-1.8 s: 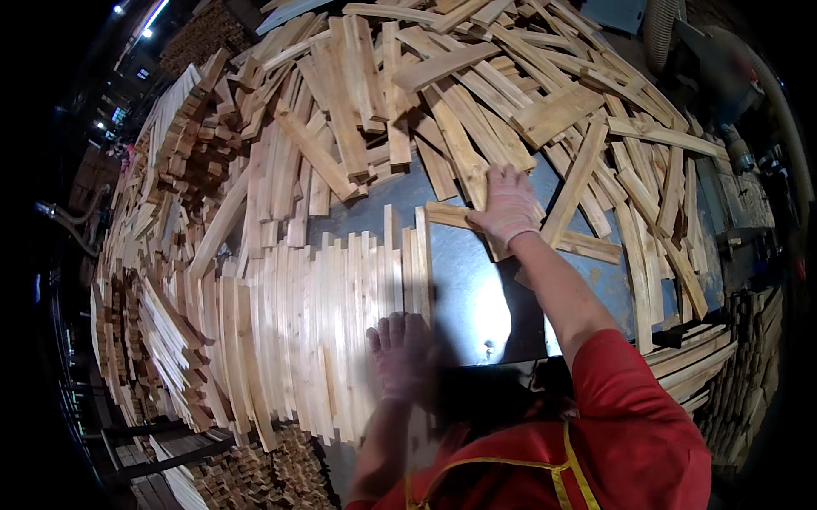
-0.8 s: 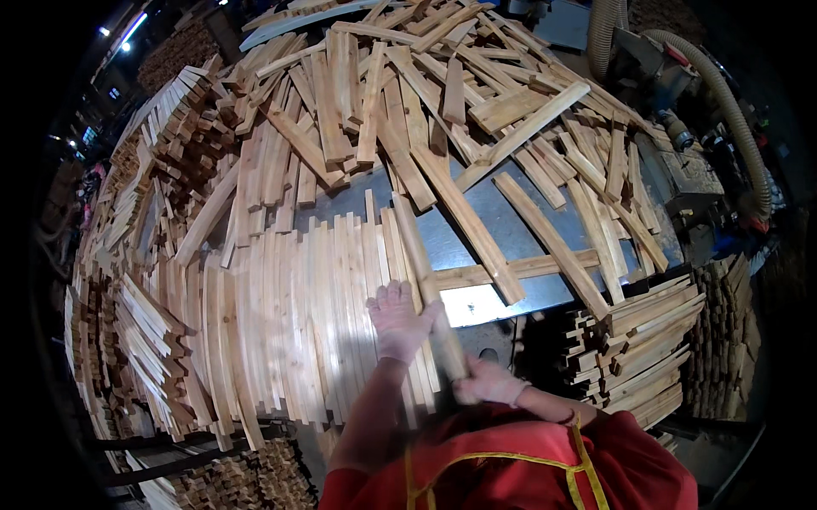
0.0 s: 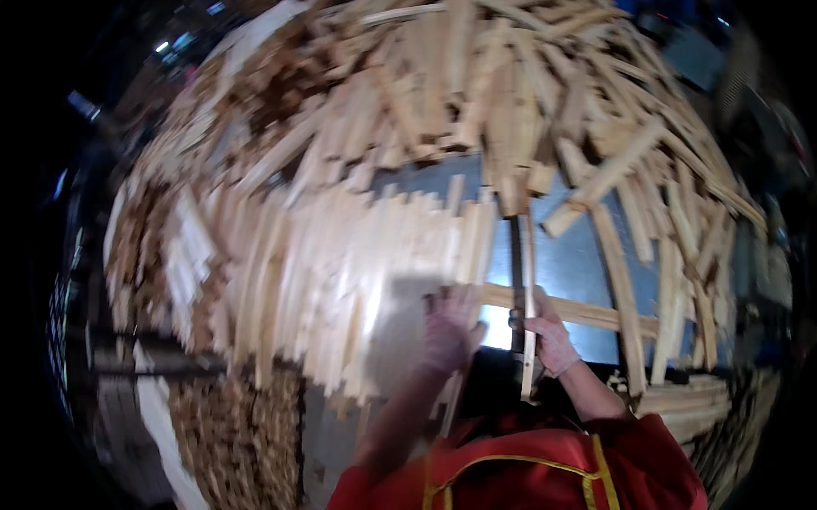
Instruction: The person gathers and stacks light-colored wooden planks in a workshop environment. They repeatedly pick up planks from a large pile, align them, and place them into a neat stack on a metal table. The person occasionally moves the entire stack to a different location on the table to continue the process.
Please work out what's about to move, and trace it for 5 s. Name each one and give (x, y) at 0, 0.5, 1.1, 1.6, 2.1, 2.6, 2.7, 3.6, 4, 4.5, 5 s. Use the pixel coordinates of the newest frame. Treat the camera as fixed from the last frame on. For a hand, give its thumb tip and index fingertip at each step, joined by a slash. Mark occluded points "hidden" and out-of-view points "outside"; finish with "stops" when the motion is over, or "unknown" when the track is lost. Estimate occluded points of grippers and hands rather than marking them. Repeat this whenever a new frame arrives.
bundle of wooden planks: (440, 274) (440, 274) (440, 274) (440, 274) (440, 274) (435, 312) (434, 312) (433, 301) (436, 300) (426, 305) (471, 291)
light wooden plank: (529, 300) (480, 298) (484, 303) (487, 283) hidden hidden hidden hidden hidden hidden hidden
tan wooden plank: (574, 312) (574, 312) (574, 312) (594, 217) (499, 316) (488, 328) (489, 331) (489, 316) (486, 319) (485, 312) (524, 287)
left hand: (484, 325)/(472, 286) (431, 299)/(424, 294) (353, 320)/(331, 295) (476, 349)/(476, 317) (417, 390)/(410, 378) (348, 374)/(368, 367) (336, 378)/(358, 370) (280, 352)/(255, 327) (432, 362)/(420, 335) (396, 387)/(374, 377) (436, 361)/(429, 352)
right hand: (527, 325)/(523, 288) (482, 335)/(489, 296) (482, 331)/(501, 290) (597, 247)/(609, 233) (504, 288)/(517, 284) (488, 317)/(499, 295) (486, 320)/(499, 299) (483, 327)/(500, 289) (553, 260)/(553, 265) (479, 316)/(500, 281) (519, 289)/(529, 266)

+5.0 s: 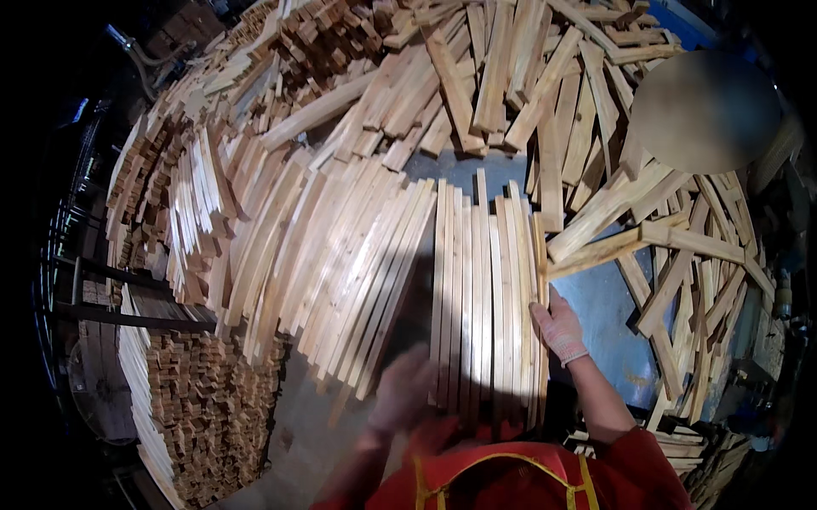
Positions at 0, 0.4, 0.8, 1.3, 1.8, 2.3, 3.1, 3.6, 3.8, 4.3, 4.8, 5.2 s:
bundle of wooden planks: (489, 300) (499, 303) (507, 183) (464, 377) (448, 317) (447, 300) (414, 305) (403, 311) (410, 308) stops
long pale wooden plank: hidden hidden hidden (387, 201) (387, 201) (387, 201) (387, 201) (387, 201) (387, 201) (387, 201) (399, 191) (498, 242)
left hand: (440, 366)/(432, 354) (477, 315)/(442, 297) (453, 249)/(362, 190) (416, 299)/(440, 294) (411, 286)/(413, 276) (409, 329)/(392, 302) (312, 343)/(329, 336) (308, 335)/(327, 331) (318, 343)/(336, 342) (438, 338)/(422, 296) (466, 315)/(450, 281) (467, 304)/(451, 280)
right hand: (535, 306)/(548, 284) (544, 310)/(542, 305) (608, 268)/(611, 240) (543, 347)/(534, 329) (501, 330)/(517, 291) (490, 314)/(514, 280) (481, 317)/(516, 287) (465, 337)/(512, 308) (478, 342)/(521, 318) (481, 349)/(510, 329) (495, 231)/(498, 199) (555, 356)/(571, 314)

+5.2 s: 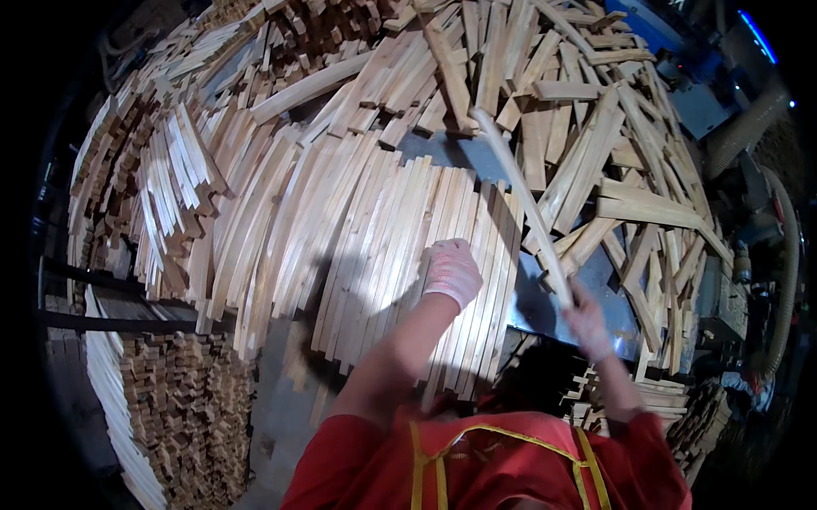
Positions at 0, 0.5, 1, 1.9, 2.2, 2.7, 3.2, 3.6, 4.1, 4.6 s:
bundle of wooden planks: (421, 274) (425, 281) (448, 290) (378, 366) (255, 415) (135, 473) (121, 467) (132, 431) (119, 460) (119, 460)
long pale wooden plank: (523, 204) (512, 307) (536, 292) hidden hidden hidden hidden hidden hidden hidden
narrow wooden plank: hidden hidden hidden hidden hidden hidden (89, 411) (113, 412) (101, 441) hidden
left hand: (471, 272)/(454, 250) (344, 297)/(325, 279) (362, 304)/(360, 282) (347, 412)/(307, 348) (251, 508)/(193, 462) outside (135, 506)/(129, 497) (131, 471)/(132, 466) (135, 469)/(124, 453) unknown
right hand: (557, 314)/(564, 278) (488, 368)/(495, 346) (514, 328)/(521, 308) (504, 391)/(495, 375) (434, 402)/(430, 366) (193, 446)/(177, 421) (110, 437)/(113, 423) (121, 422)/(117, 402) (119, 456)/(105, 431) (152, 455)/(136, 426)

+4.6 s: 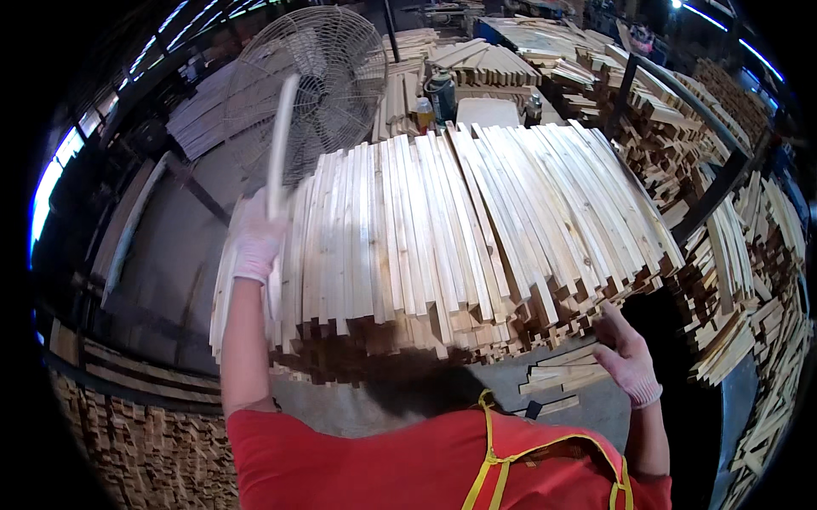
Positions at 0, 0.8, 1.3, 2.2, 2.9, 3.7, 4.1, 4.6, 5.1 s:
light wooden plank: hidden (764, 394) (764, 394) (749, 383) (758, 403) (747, 393) (743, 377) (744, 357) (744, 360)
light wooden plank: hidden hidden hidden (771, 409) (750, 416) (738, 403) (733, 387) hidden hidden
yellowish wooden plank: hidden (754, 453) (754, 453) (754, 453) (754, 453) (701, 479) (733, 401) (739, 395) (729, 380)
tan wooden plank: hidden hidden hidden hidden (763, 424) (763, 424) (734, 417) (733, 408) (724, 396)
left hand: (283, 218)/(266, 193) (443, 191)/(421, 176) (684, 393)/(690, 388) (726, 393)/(727, 385) (739, 420)/(741, 408) (729, 408)/(730, 400) (721, 403)/(722, 382) (718, 372)/(726, 357) (719, 375)/(724, 359)
right hand: (592, 354)/(599, 306) (618, 438)/(630, 416) (673, 473)/(680, 463) (751, 413)/(754, 416) (741, 426)/(740, 430) (719, 475)/(720, 488) (731, 420)/(744, 407) (736, 403)/(737, 399) (730, 387)/(726, 392)

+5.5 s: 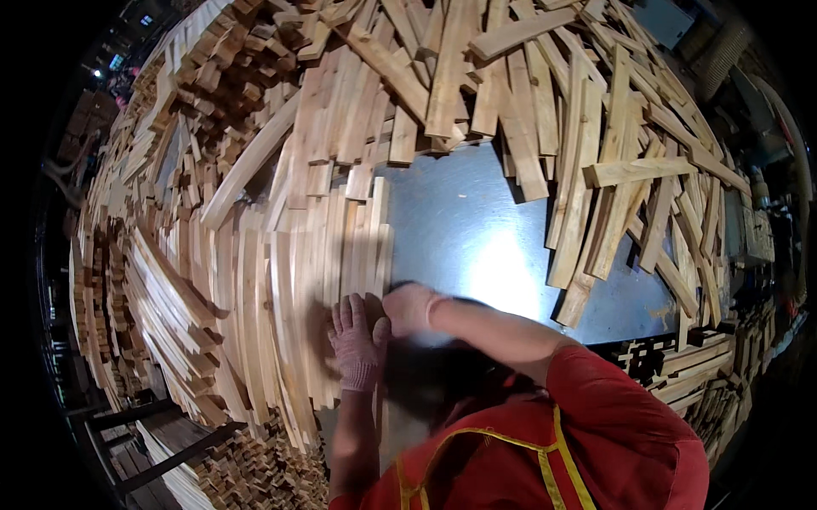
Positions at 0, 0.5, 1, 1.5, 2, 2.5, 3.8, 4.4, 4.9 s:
light wooden plank: (521, 143) (516, 191) (406, 269) hidden hidden hidden hidden hidden hidden
light wooden plank: hidden (548, 98) (541, 160) (487, 218) (416, 266) (394, 261) hidden hidden hidden
light wooden plank: hidden hidden (648, 171) (648, 171) (575, 171) (408, 266) hidden hidden hidden
light wooden plank: hidden hidden hidden hidden (453, 58) (453, 58) (453, 58) (447, 259) (418, 274)
yellowish wooden plank: hidden hidden hidden hidden hidden hidden (585, 173) (585, 173) (554, 179)
left hand: (382, 322)/(353, 295) (389, 321)/(362, 288) (400, 318)/(389, 287) (476, 297)/(443, 256) (411, 330)/(395, 299) (424, 320)/(387, 287) (421, 322)/(406, 286) (430, 328)/(417, 292) (429, 321)/(424, 289)
right hand: (391, 316)/(395, 296) (517, 256)/(537, 217) (499, 279)/(512, 257) (503, 288)/(505, 256) (552, 218)/(569, 182) (430, 274)/(422, 260) (463, 218)/(468, 222) (455, 319)/(455, 291) (549, 258)/(572, 228)

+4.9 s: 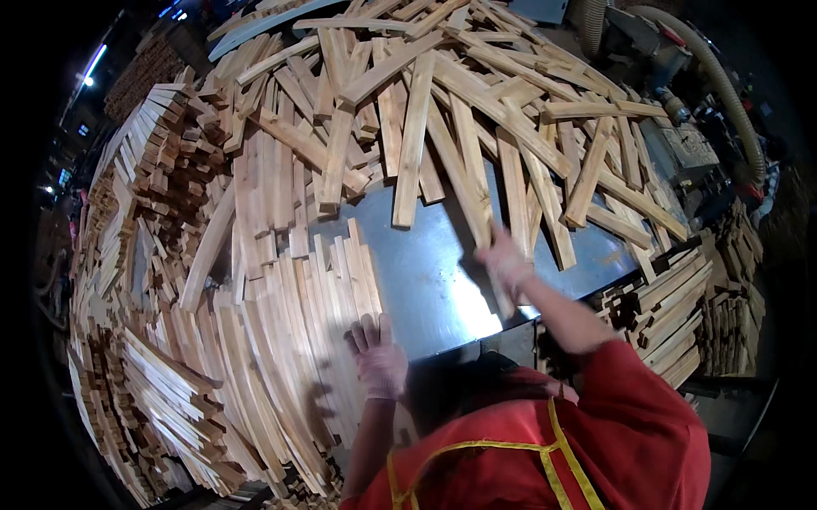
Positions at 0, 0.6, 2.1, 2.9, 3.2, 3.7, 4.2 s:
yellowish wooden plank: (462, 185) (396, 284) hidden hidden hidden hidden hidden
light wooden plank: (412, 140) (412, 140) (445, 271) (387, 272) hidden hidden hidden
wide tan wooden plank: hidden hidden (527, 169) (546, 162) (506, 245) (412, 270) (412, 270)
tan wooden plank: hidden hidden (476, 144) (476, 144) (476, 144) (476, 144) (464, 170)
left hand: (395, 344)/(380, 317) (416, 343)/(389, 316) (415, 339)/(394, 309) (415, 335)/(390, 308) (419, 333)/(398, 308) (442, 337)/(418, 312) (434, 336)/(412, 307)
right hand: (479, 252)/(493, 219) (418, 296)/(413, 289) (455, 353)/(462, 309) (540, 185)/(555, 160) (510, 276)/(519, 241) (472, 217)/(476, 184) (510, 224)/(514, 190)

